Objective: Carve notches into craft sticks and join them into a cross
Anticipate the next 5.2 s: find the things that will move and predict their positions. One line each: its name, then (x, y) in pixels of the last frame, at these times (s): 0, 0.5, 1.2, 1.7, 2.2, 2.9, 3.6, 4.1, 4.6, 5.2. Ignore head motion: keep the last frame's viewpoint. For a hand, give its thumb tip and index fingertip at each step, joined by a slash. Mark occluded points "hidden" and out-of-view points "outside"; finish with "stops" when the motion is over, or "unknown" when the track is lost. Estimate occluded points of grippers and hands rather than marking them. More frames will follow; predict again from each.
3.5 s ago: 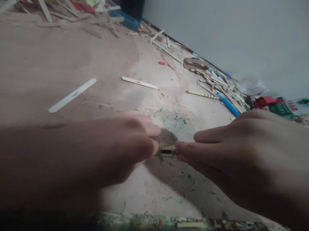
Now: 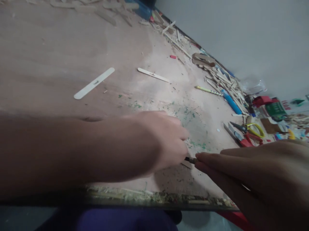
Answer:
craft knife with metal collar: hidden (192, 160) (192, 161) (191, 162) (191, 163) (193, 163) (195, 163) (204, 172) (194, 161) (194, 161)
thin wooden craft stick piece: hidden (185, 163) (184, 161) (175, 158) (173, 157) (174, 156) (179, 155) (172, 169) (175, 155) (176, 154)

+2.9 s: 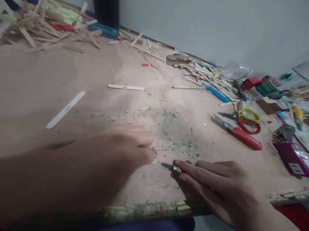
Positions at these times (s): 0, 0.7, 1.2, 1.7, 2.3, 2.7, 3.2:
craft knife with metal collar: (175, 169) (177, 169) (182, 178) (178, 166) (176, 166) stops
thin wooden craft stick piece: (157, 164) (157, 164) (156, 178) (159, 162) (158, 162) (157, 162) hidden
left hand: (121, 166)/(132, 178) (138, 166)/(143, 187) (132, 149)/(143, 164) (123, 167)/(133, 175) (121, 169)/(131, 179) (124, 167)/(135, 178) (120, 169)/(126, 176)
right hand: (185, 173)/(168, 163) (188, 171)/(170, 168) (194, 181)/(170, 173) (185, 172)/(173, 165) (185, 170)/(169, 163) (181, 169)/(166, 164) (180, 168)/(165, 165)

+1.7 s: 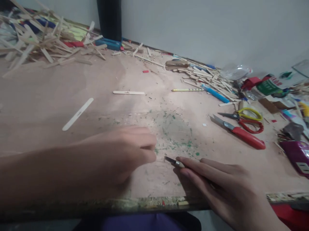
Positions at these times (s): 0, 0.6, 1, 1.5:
left hand: (128, 165)/(137, 172) (126, 167)/(134, 175) (128, 164)/(139, 174) (125, 167)/(130, 172)
right hand: (184, 168)/(173, 162) (183, 165)/(170, 161) (180, 165)/(167, 162) (179, 165)/(166, 163)

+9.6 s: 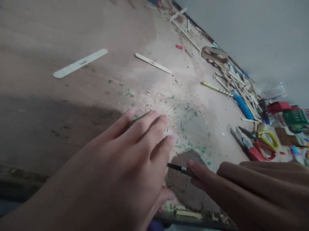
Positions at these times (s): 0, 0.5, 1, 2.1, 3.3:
craft knife with metal collar: hidden hidden (184, 169) (191, 159) (181, 173)

